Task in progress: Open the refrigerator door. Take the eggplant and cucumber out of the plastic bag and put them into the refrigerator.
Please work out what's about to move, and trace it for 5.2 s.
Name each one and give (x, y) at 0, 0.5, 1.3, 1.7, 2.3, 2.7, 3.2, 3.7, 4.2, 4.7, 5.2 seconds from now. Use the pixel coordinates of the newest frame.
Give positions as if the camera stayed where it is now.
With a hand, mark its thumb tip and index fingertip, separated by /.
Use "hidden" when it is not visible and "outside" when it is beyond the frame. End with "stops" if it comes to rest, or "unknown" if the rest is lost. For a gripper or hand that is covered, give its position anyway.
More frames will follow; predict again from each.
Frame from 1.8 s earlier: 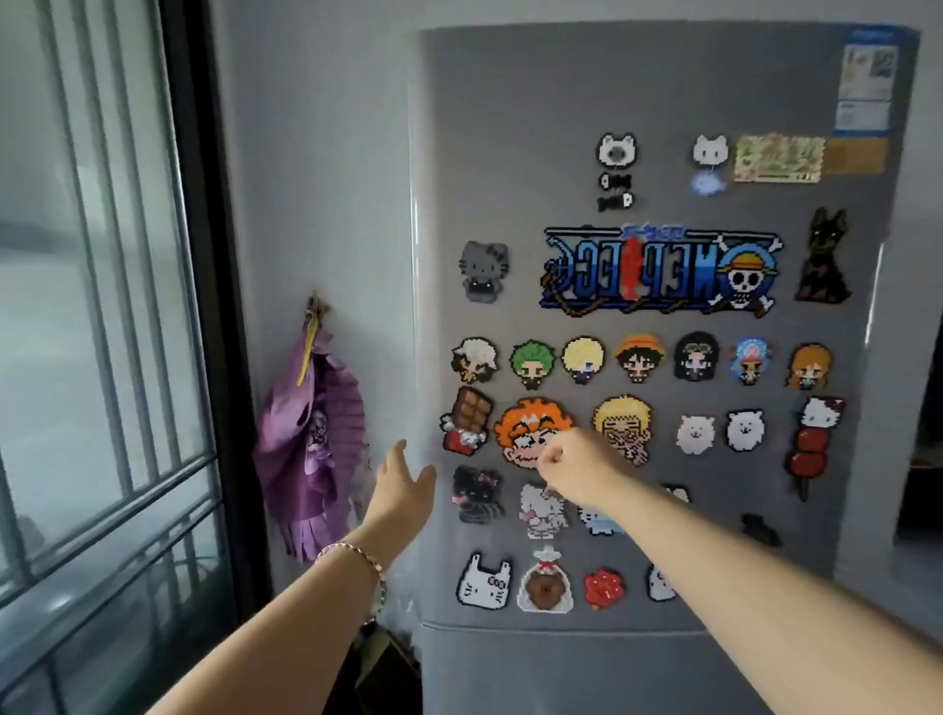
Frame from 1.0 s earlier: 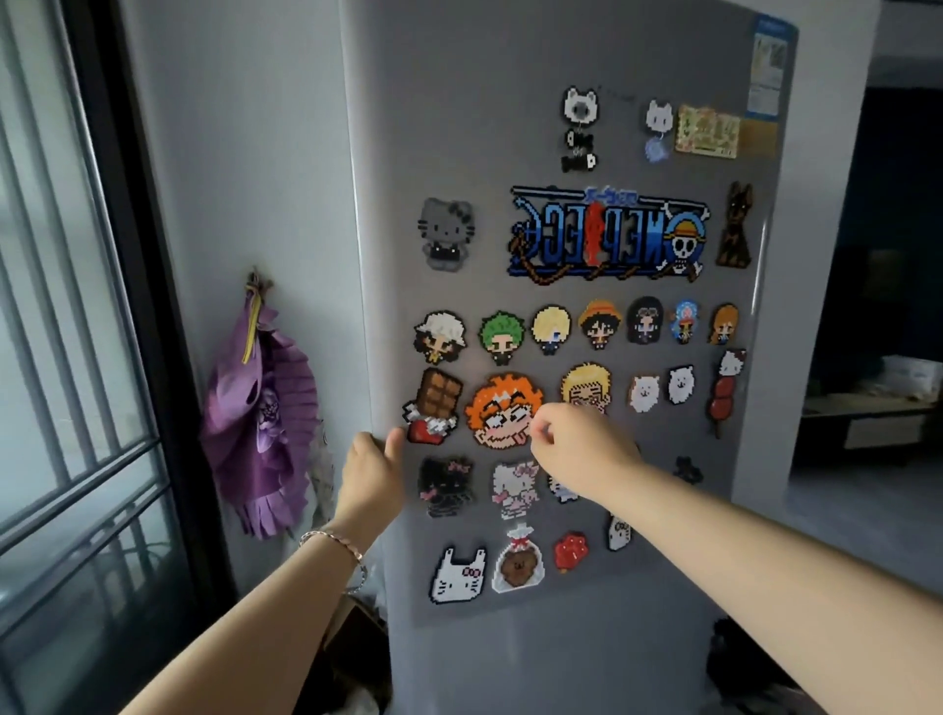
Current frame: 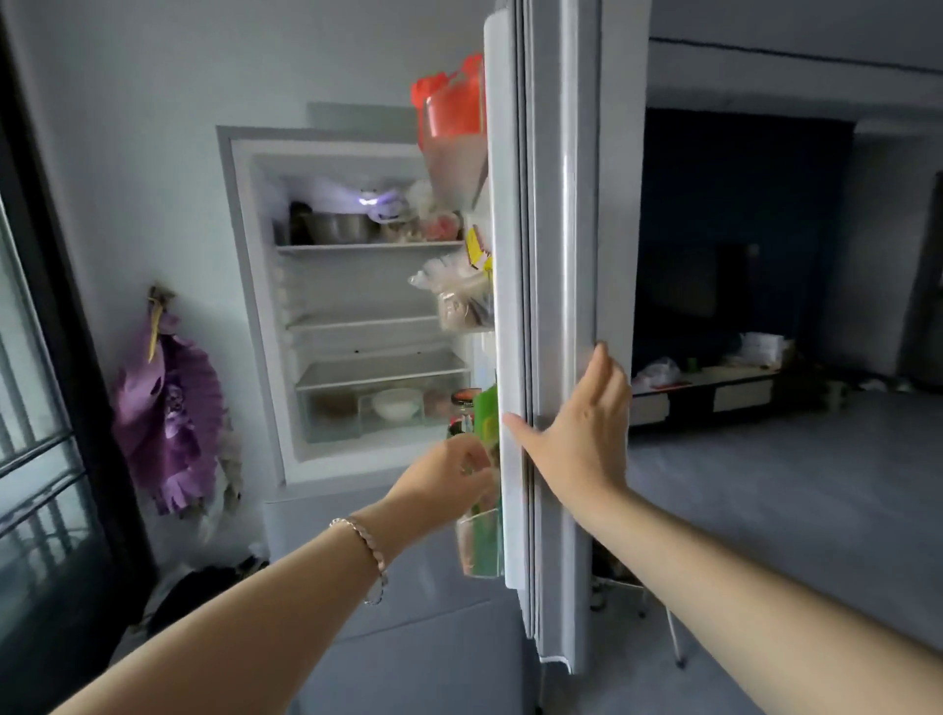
grey refrigerator door with magnets: (538, 324) (651, 290) (714, 299) (667, 326) hidden hidden hidden hidden hidden hidden hidden
left hand: (492, 469)/(492, 473) (618, 417)/(624, 423) (603, 430)/(612, 435) (439, 597)/(439, 619) unknown
right hand: (511, 408)/(603, 339) (719, 375)/(801, 325) (745, 358)/(777, 313) (502, 558)/(493, 565) unknown

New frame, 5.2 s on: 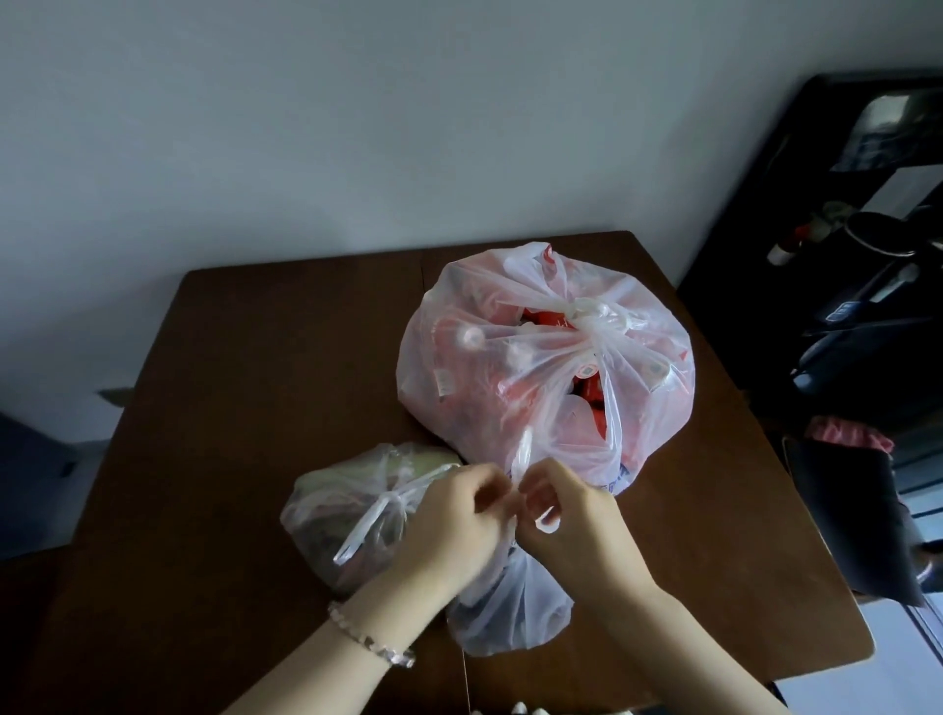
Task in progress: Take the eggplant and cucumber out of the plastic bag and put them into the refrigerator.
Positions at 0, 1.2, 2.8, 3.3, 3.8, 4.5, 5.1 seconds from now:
round purple eggplant: hidden hidden (441, 611) (441, 611) (441, 611) (441, 611) (475, 619)
short green cucumber: hidden hidden (493, 581) (493, 581) (484, 559) (570, 549) (591, 518)
translucent white plastic bag: (508, 590) (503, 592) (480, 596) (538, 591) (565, 581) (545, 596) (544, 592)
left hand: (525, 484)/(522, 502) (525, 523)/(479, 534) (402, 594)/(376, 592) (416, 638)/(434, 498) (399, 605)/(454, 487) (492, 576)/(493, 542) (477, 652)/(494, 570)
right hand: (512, 507)/(517, 494) (500, 534)/(495, 536) (503, 561)/(494, 526) (598, 602)/(565, 545) (513, 588)/(491, 523) (571, 598)/(568, 538) (574, 549)/(590, 525)

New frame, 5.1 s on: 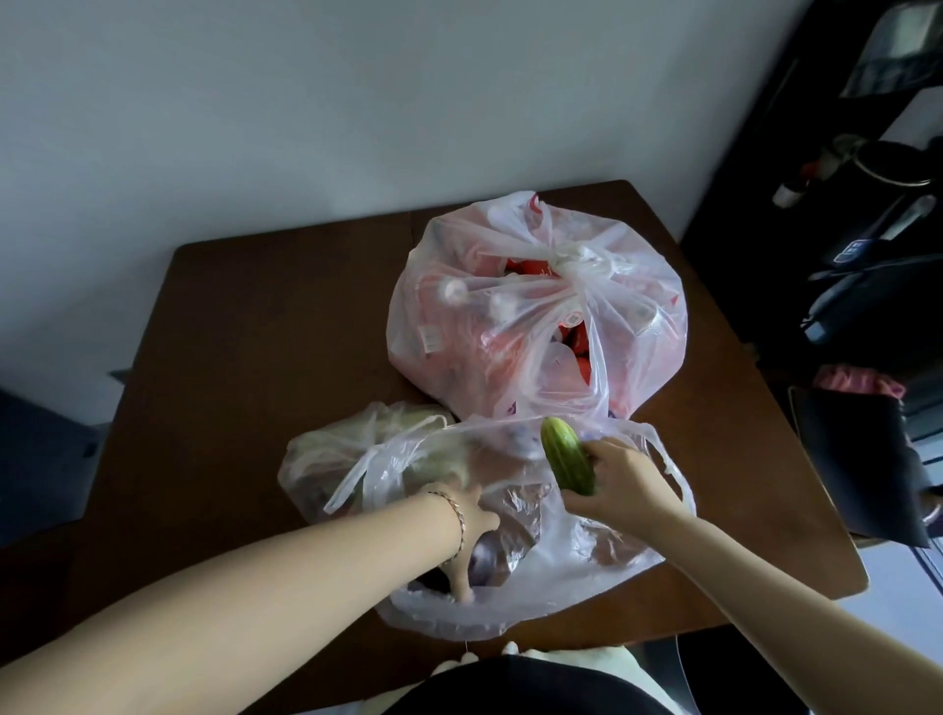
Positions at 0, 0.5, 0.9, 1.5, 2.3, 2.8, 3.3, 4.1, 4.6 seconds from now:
round purple eggplant: (460, 560) (449, 572) (467, 457) (260, 307) (302, 297) outside hidden hidden hidden
short green cucumber: (567, 457) (568, 464) (567, 457) (474, 288) (442, 146) hidden hidden hidden hidden
translucent white plastic bag: (530, 531) (530, 531) (525, 511) (384, 324) (268, 407) (268, 407) hidden hidden hidden
left hand: (467, 594)/(486, 519) (412, 587)/(488, 526) (485, 516)/(469, 396) (200, 291)/(238, 306) (270, 278)/(306, 260) outside unknown
right hand: (561, 494)/(576, 471) (557, 501)/(567, 480) (542, 499)/(544, 459) (487, 334)/(493, 324) (493, 215)/(485, 205) outside unknown

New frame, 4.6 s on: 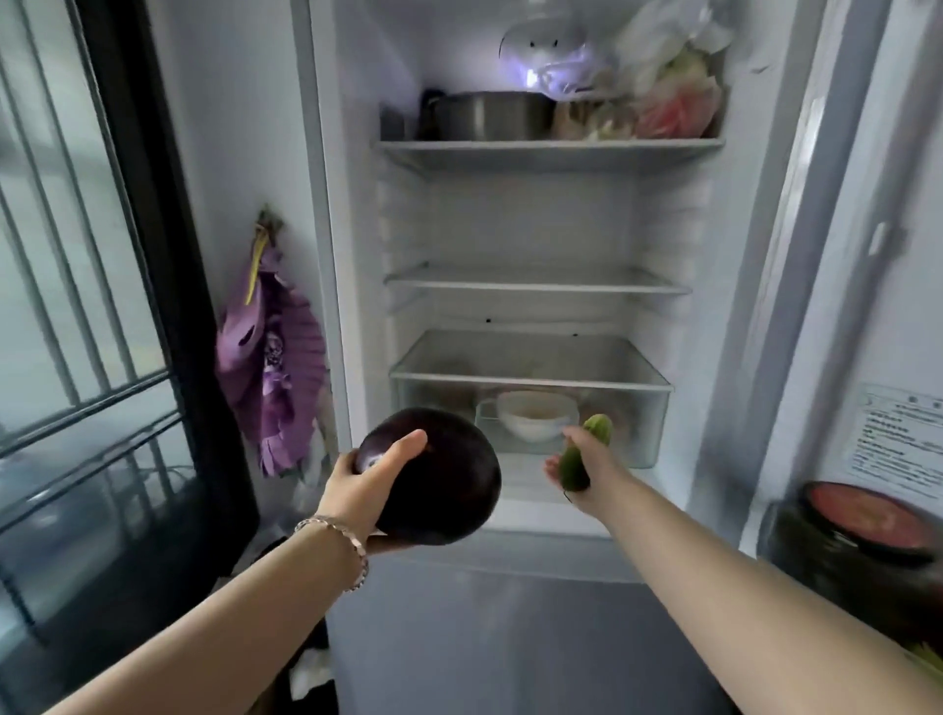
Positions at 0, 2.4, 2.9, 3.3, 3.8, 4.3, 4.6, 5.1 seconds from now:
round purple eggplant: (430, 476) hidden (430, 476) (431, 468) (431, 457) stops
short green cucumber: (584, 454) (460, 405) (453, 406) (461, 402) (385, 411) (374, 460) (383, 439) (399, 398)
clear crisper drawer: (528, 422) (528, 422) (528, 422) (528, 422) (528, 422) (528, 422) (499, 460) (520, 455)
right hand: (556, 428)/(559, 444) (442, 423)/(443, 422) (434, 429)/(442, 429) (438, 419)/(453, 418) (370, 404)/(377, 402) (381, 447)/(376, 432) (435, 429)/(448, 413) (516, 448)/(563, 401)

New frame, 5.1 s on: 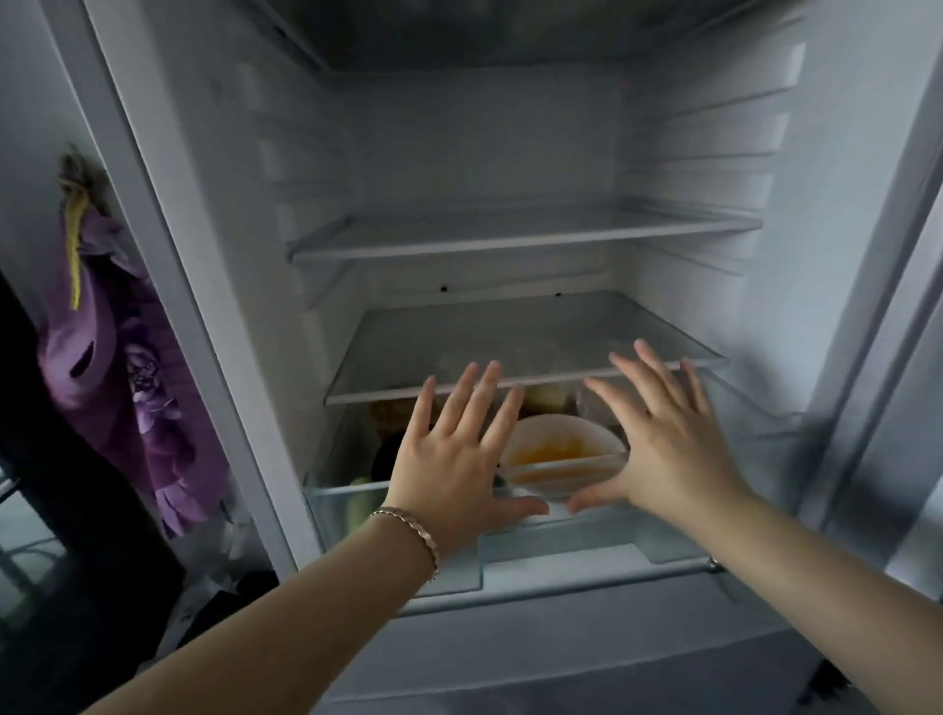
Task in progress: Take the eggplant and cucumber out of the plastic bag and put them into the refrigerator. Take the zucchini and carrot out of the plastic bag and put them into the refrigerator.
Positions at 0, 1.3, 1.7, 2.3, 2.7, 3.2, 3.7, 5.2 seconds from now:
clear crisper drawer: (553, 501) (577, 454) (577, 454) hidden hidden hidden hidden hidden
left hand: (544, 502)/(497, 399) (298, 520)/(285, 523) unknown
right hand: (556, 503)/(593, 403) (371, 551)/(380, 546) unknown

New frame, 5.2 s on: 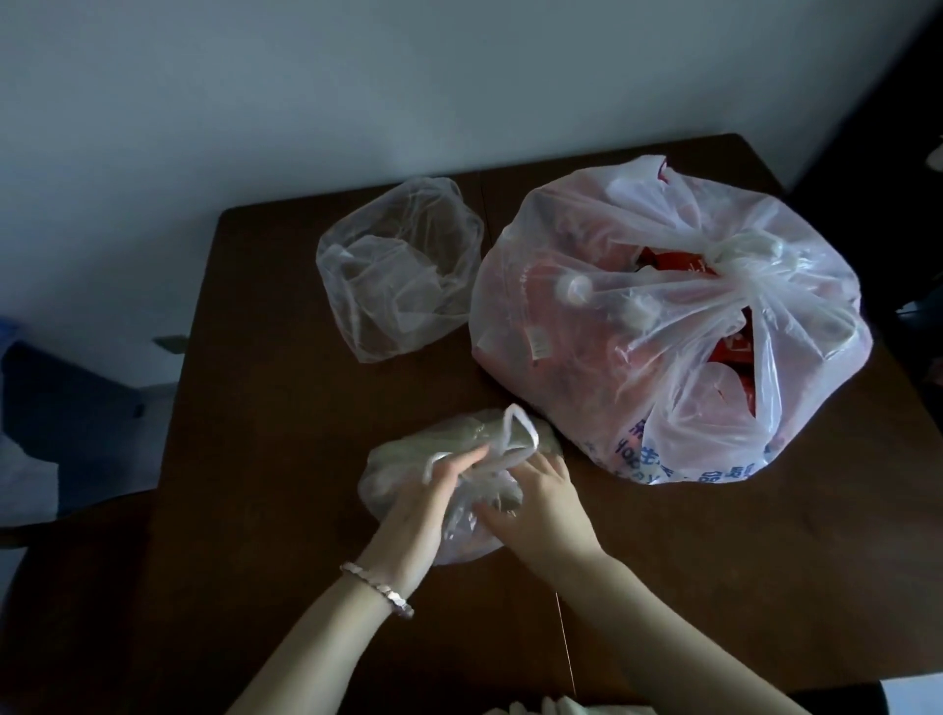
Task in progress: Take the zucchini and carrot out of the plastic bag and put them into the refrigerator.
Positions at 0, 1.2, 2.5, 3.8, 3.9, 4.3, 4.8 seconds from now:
small clear plastic bag of vegetables: (460, 484) (483, 515) (483, 488) (486, 495) stops
plastic-wrapped brownish root vegetable: hidden (464, 513) (464, 513) (424, 510) (427, 510) (338, 557) (360, 577)
left hand: (474, 458)/(496, 453) (399, 563)/(410, 571) (481, 474)/(460, 472) (363, 476)/(360, 428) (409, 487)/(375, 429) (417, 487)/(404, 492) (423, 516)/(402, 522)
right hand: (479, 494)/(479, 460) (585, 494)/(557, 475) (560, 478)/(551, 437) (468, 553)/(481, 535) (467, 559)/(478, 531) (523, 485)/(516, 473) (518, 518)/(539, 471)

